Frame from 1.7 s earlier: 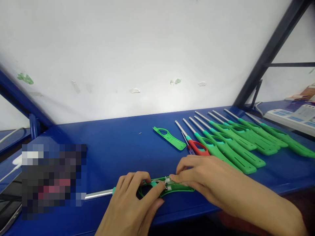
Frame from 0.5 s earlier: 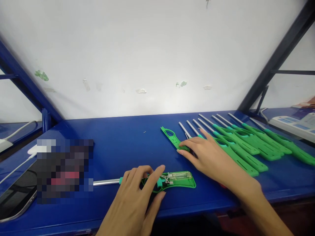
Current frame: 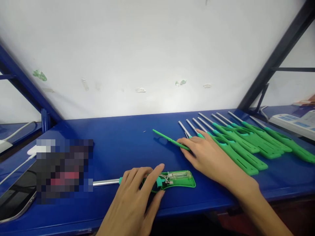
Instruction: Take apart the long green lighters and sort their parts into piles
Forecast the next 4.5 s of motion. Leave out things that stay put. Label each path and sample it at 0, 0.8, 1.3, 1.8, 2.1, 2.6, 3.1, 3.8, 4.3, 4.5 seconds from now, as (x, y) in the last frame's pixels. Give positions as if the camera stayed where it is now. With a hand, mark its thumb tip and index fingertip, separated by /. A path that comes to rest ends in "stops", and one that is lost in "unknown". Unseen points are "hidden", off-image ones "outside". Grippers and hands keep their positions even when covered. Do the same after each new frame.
green lighter casing half: (172, 140) (172, 142) (172, 142) (171, 139) (170, 137) (168, 165) (168, 172) (166, 179) stops
left hand: (156, 187)/(164, 165) (155, 186)/(165, 168) (155, 186)/(167, 167) (156, 188)/(166, 172) (154, 187)/(163, 169) (129, 173)/(142, 155) (135, 179)/(144, 170) (134, 183)/(141, 173) (134, 181)/(144, 172) (133, 180)/(145, 172)
right hand: (183, 147)/(177, 145) (182, 148)/(177, 147) (182, 148)/(176, 147) (189, 145)/(173, 137) (185, 142)/(174, 134) (189, 154)/(175, 154) (182, 176)/(175, 164) (180, 186)/(175, 176) (178, 184)/(170, 173) (177, 182)/(170, 176)

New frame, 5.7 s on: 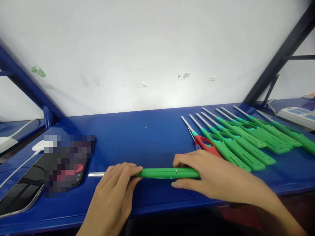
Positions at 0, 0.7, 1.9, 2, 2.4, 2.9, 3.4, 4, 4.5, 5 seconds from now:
long green lighter: (155, 173) (161, 166) (160, 170) (159, 169) (153, 180) (153, 172) (149, 172) stops
tiny screw: (146, 127) (146, 127) (146, 127) (146, 127) (146, 127) (146, 127) (146, 127) (145, 128) (149, 125) (178, 147)
left hand: (135, 173)/(141, 172) (134, 170)/(140, 160) (136, 174)/(147, 161) (139, 178)/(151, 162) (143, 181)/(150, 177) (148, 183)/(157, 161) (145, 180)/(154, 160) stops
right hand: (174, 182)/(182, 178) (180, 171)/(196, 178) (179, 178)/(172, 162) (178, 170)/(173, 164) (168, 190)/(172, 191) (170, 166)/(171, 163) (175, 153)/(173, 155) (146, 131)/(145, 125) (149, 129)/(148, 123) (178, 140)/(183, 150)

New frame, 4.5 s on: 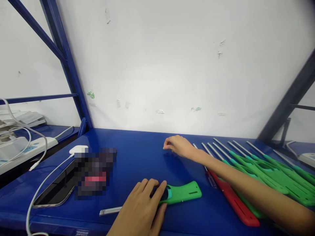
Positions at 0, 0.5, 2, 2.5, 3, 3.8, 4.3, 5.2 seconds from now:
small clear-handled screwdriver: (211, 178) (211, 178) (211, 178) (211, 178) (207, 168) (217, 166) (218, 166) (215, 167)
tiny screw: (164, 147) (195, 172) (194, 178) (194, 178) hidden hidden hidden hidden
right hand: (163, 150)/(163, 144) (194, 165)/(198, 176) (196, 177)/(205, 192) (196, 177)/(207, 192) (201, 169)/(204, 179) (224, 153)/(220, 156) (230, 153)/(224, 158) (222, 156)/(216, 159)

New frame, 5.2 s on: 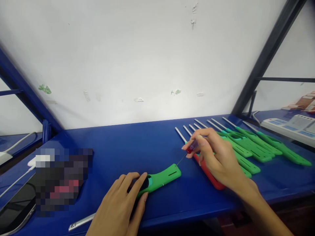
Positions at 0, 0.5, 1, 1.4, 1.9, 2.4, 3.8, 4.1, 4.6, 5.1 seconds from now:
small clear-handled screwdriver: (190, 149) (190, 150) (184, 150) (182, 151) (182, 151) (184, 150) (182, 149) (183, 151) (184, 148) (182, 150)
right hand: (196, 137)/(191, 141) (195, 139)/(190, 143) (183, 145)/(174, 134) (176, 153)/(171, 137) (185, 149)/(172, 136) (183, 147)/(175, 135) (182, 149)/(173, 136) (180, 149)/(174, 142) (179, 147)/(175, 139) (183, 147)/(173, 131)

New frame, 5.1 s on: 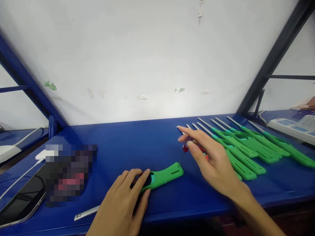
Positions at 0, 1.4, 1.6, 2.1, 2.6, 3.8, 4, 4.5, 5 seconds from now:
long green lighter: (149, 180) (150, 179) (149, 179) (149, 180) (150, 179) (149, 179) (150, 178) (150, 180) (165, 170)
small clear-handled screwdriver: (186, 148) (186, 149) (187, 148) (186, 149) (187, 148) (186, 151) (186, 151) (188, 149) (199, 150)
right hand: (186, 144)/(177, 129) (189, 146)/(178, 128) (181, 149)/(176, 140) (184, 148)/(177, 141) (181, 150)/(177, 142) (186, 146)/(179, 142) (184, 147)/(180, 144) (185, 146)/(178, 141) (187, 149)/(182, 141)

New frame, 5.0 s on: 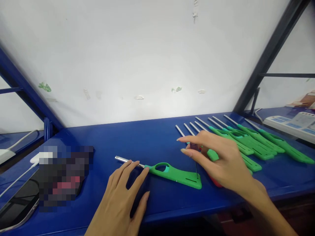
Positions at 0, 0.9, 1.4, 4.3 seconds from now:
long green lighter: (162, 170) (166, 170) (188, 154) (188, 154)
small clear-handled screwdriver: (195, 149) (171, 149) (145, 186) (145, 186)
right hand: (184, 149)/(178, 141) (177, 154)/(176, 162) (163, 192)/(149, 193) (261, 132)/(265, 129)

